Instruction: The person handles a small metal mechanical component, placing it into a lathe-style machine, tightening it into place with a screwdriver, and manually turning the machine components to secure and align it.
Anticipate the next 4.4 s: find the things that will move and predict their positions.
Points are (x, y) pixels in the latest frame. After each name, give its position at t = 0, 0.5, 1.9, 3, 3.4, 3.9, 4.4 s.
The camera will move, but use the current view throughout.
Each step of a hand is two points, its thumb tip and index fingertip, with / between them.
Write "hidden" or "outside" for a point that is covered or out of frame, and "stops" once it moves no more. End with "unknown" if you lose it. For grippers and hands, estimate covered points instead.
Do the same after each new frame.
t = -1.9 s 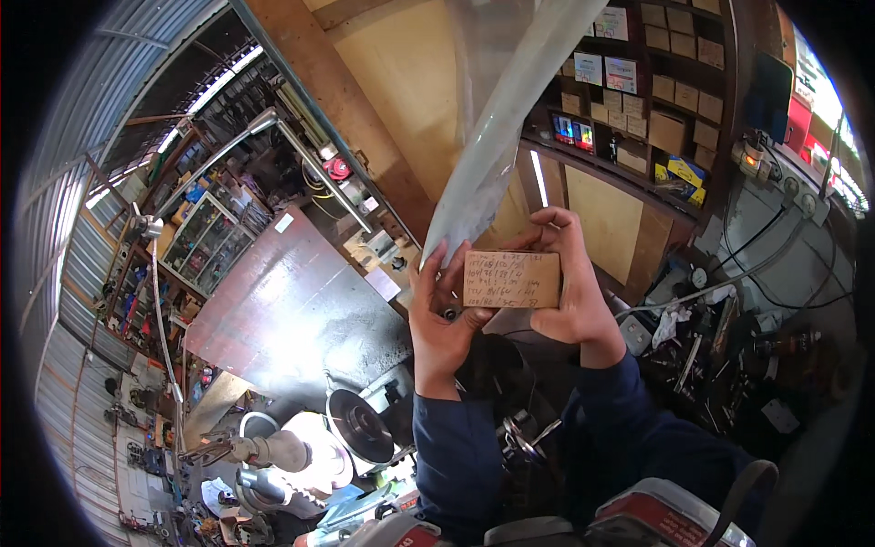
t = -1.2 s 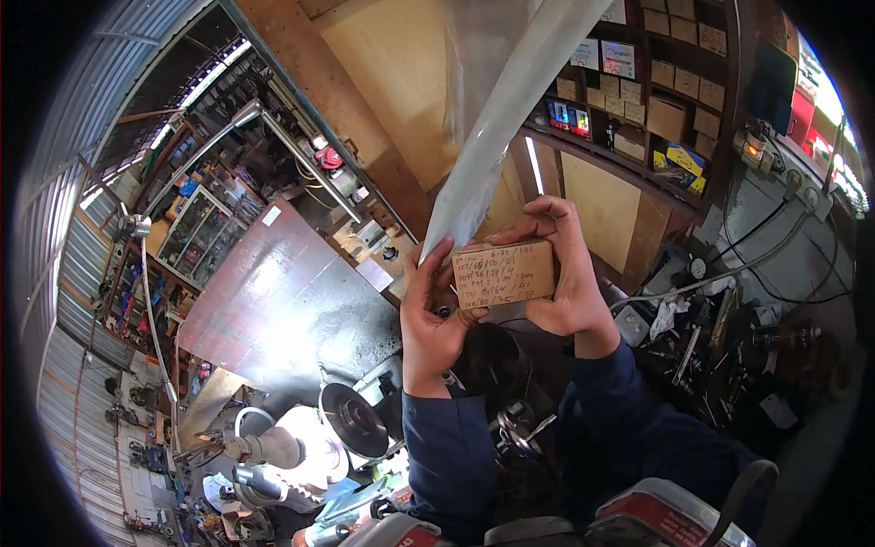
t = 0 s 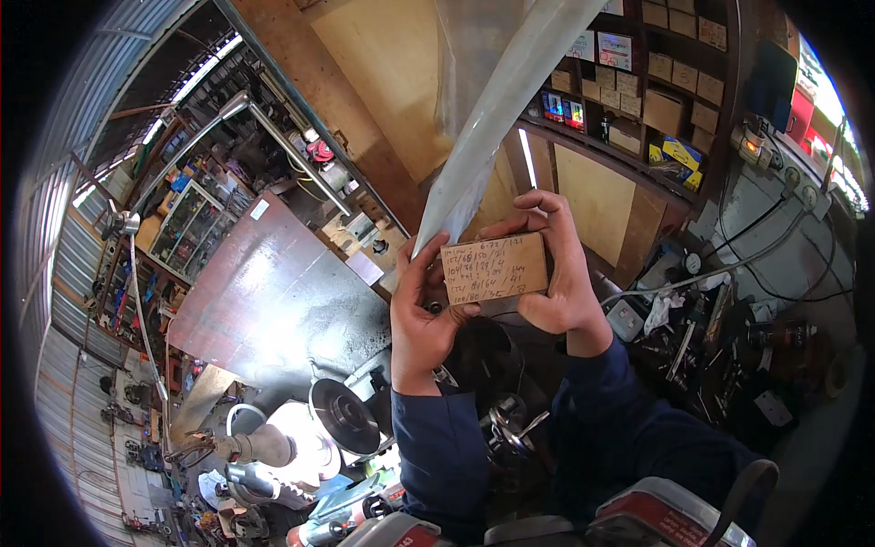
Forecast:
small cardboard box with handwriting: (494, 268) (478, 259) (467, 260) (471, 240) hidden hidden hidden
translucent plastic sheet: (489, 98) (483, 95) (480, 89) (464, 94) (494, 82) (499, 119) (479, 87)
left hand: (487, 310)/(440, 236) (458, 307)/(428, 241) (427, 313)/(422, 243) (440, 298)/(387, 242) (430, 265)/(375, 256) (433, 277)/(383, 272) (428, 272)/(385, 255)
right hand: (519, 292)/(518, 203) (513, 292)/(506, 209) (539, 253)/(486, 220) (496, 271)/(491, 202) (506, 141)/(510, 112) (551, 72)/(541, 60) (545, 140)/(538, 120)

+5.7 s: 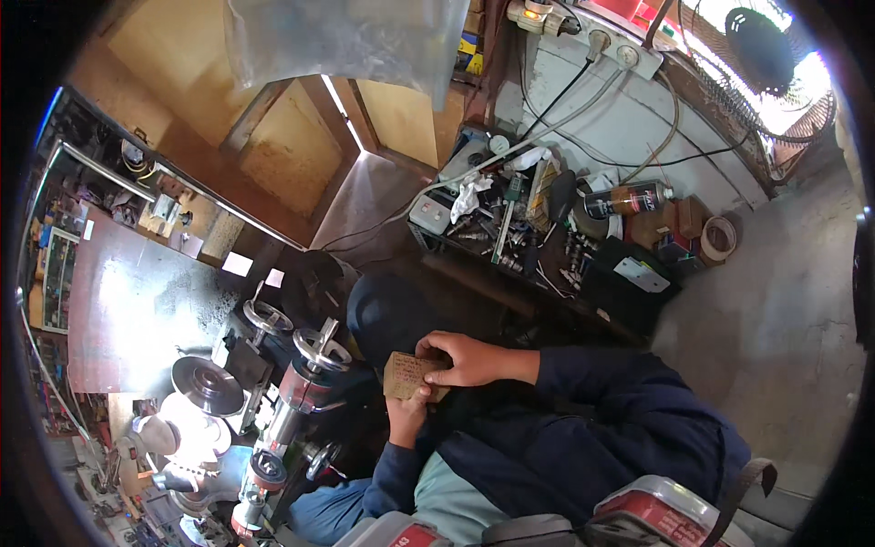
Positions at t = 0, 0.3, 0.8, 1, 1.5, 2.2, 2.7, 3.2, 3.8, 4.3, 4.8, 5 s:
small cardboard box with handwriting: (413, 377) (413, 374) (416, 374) (415, 374) (415, 371) (413, 375) (413, 376) (415, 373) (405, 361) (403, 362) stops
left hand: (427, 385)/(415, 366) (429, 387)/(413, 364) (431, 391)/(410, 361) (432, 390)/(409, 360) (432, 385)/(414, 360) (432, 390)/(413, 361) (429, 391)/(414, 363) (436, 380)/(418, 359) (375, 370)/(416, 355) (371, 377)/(413, 354) (372, 382)/(417, 356) (381, 387)/(417, 357)
right hand: (427, 377)/(418, 352) (432, 387)/(417, 351) (434, 392)/(424, 352) (433, 391)/(424, 353) (433, 391)/(421, 351) (430, 391)/(418, 353) (428, 384)/(418, 354) (427, 362)/(421, 350) (432, 348)/(424, 348) stops

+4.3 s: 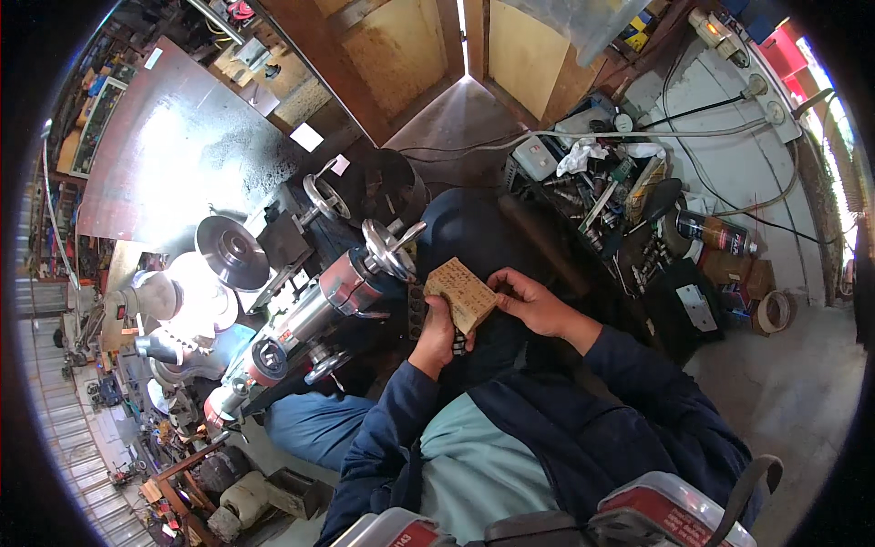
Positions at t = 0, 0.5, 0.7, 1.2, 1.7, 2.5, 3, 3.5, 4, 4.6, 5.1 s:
small cardboard box with handwriting: (459, 294) (459, 297) (462, 301) (464, 306) (495, 272) (557, 13) (384, 31) outside hidden hidden hidden
translucent plastic sheet: (581, 19) (581, 19) (581, 19) (581, 19) (581, 19) (581, 19) outside outside outside outside outside
small steel camshaft: (459, 343) (454, 344) (454, 345) (454, 347) hidden hidden hidden (264, 99) (254, 108) (249, 106) (271, 108)
left hand: (423, 297)/(469, 289) (422, 303)/(472, 292) (430, 312)/(471, 294) (435, 314)/(472, 295) (495, 279)/(493, 266) (436, 118)/(432, 106) (307, 45)/(287, 36) (270, 53)/(217, 55) (265, 63)/(202, 71) (269, 68)/(195, 78) (278, 70)/(207, 81)
right hand: (493, 299)/(486, 289) (495, 292)/(486, 290) (493, 293)/(485, 291) (490, 301)/(484, 285) (505, 292)/(503, 246) (574, 0)/(554, 7) outside/(375, 8) outside outside outside outside

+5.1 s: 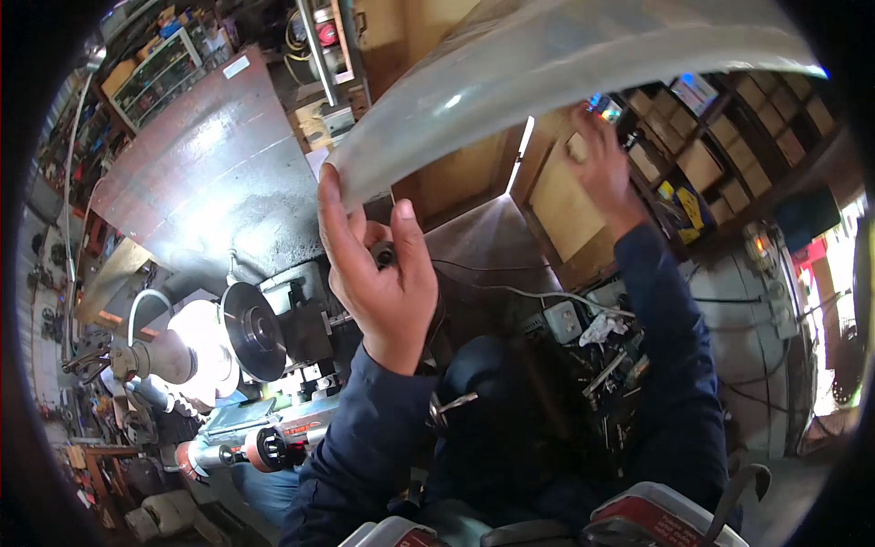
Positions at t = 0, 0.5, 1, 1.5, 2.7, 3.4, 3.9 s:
small cardboard box with handwriting: (574, 131) (499, 427) (478, 462) (498, 463) (632, 408) stops
translucent plastic sheet: (554, 66) (595, 130) stops
small steel camshaft: (384, 256) hidden hidden hidden (521, 442) (400, 485) (347, 504)
small steel camshaft: hidden hidden hidden hidden (569, 433) (436, 457) (368, 484)
left hand: (400, 207)/(313, 173) (474, 448)/(496, 368) (485, 484)/(469, 427) (523, 472)/(495, 442) (488, 401)/(527, 402) (439, 482)/(417, 447) (369, 499)/(345, 473)
right hand: (558, 144)/(573, 115) (519, 461)/(554, 445) (481, 485)/(491, 448) (527, 440)/(495, 446) (584, 420)/(572, 415) (460, 456)/(455, 435) (379, 495)/(365, 467)

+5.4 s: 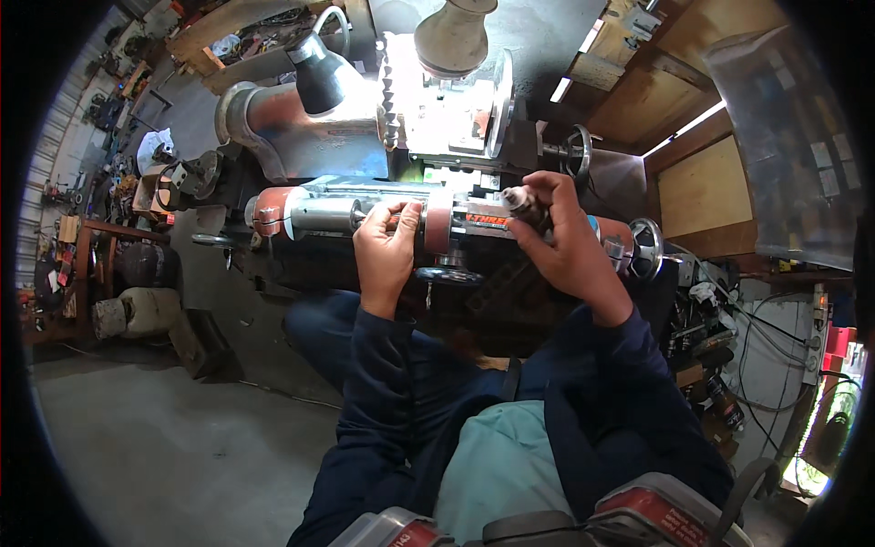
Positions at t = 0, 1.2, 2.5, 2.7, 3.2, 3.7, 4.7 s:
small steel camshaft: hidden hidden (487, 307) (501, 285) (509, 268) (493, 275) hidden
small steel camshaft: (525, 206) (498, 228) (486, 229) (488, 225) (498, 225) (482, 228) (491, 226)
left hand: (416, 206)/(411, 203) (418, 223)/(419, 215) (463, 244)/(479, 250) (489, 222)/(507, 229) (489, 219)/(516, 224) (472, 219)/(497, 225) (484, 222)/(502, 223)
right hand: (514, 223)/(521, 181) (503, 241)/(515, 194) (489, 239)/(504, 194) (500, 238)/(504, 194) (593, 273)/(629, 222) (593, 272)/(619, 232) (534, 231)/(536, 215)

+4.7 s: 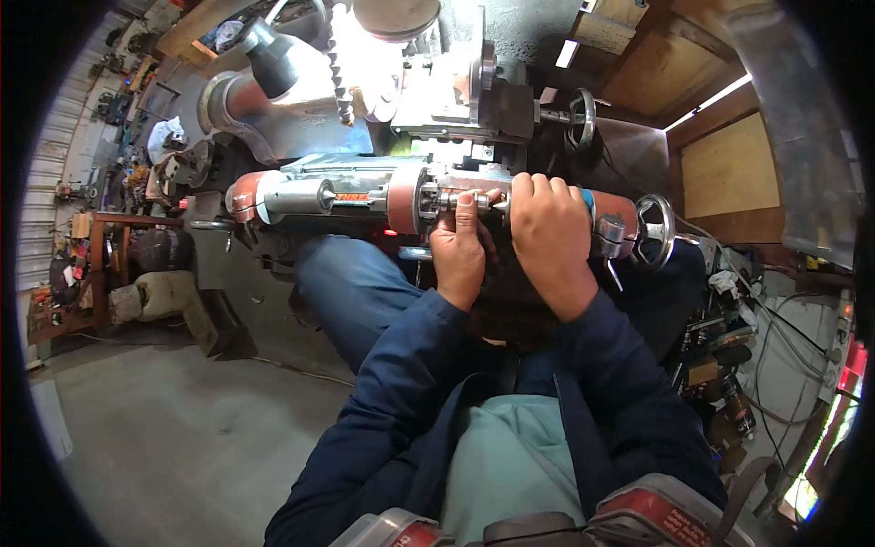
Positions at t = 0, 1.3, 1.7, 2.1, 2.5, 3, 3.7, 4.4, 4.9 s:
small steel camshaft: hidden (416, 277) (400, 244) (403, 239) (401, 240) (393, 242) hidden hidden hidden
steel tailstock cylinder: (547, 208) (547, 207) (559, 210) (551, 207) (568, 203) (540, 210) stops
left hand: (463, 197)/(488, 197) (450, 244)/(392, 238) (437, 225)/(392, 187) (439, 224)/(391, 182) (447, 229)/(395, 179) (439, 231)/(398, 183) (430, 236)/(399, 196) (414, 243)/(388, 187) (412, 235)/(391, 188)
right hand: (523, 206)/(524, 188) (474, 224)/(476, 191) (486, 218)/(485, 190) (509, 217)/(499, 180) (536, 217)/(533, 196) (528, 262)/(540, 217) (610, 290)/(597, 283) (609, 282)/(591, 251) (600, 276)/(593, 243)

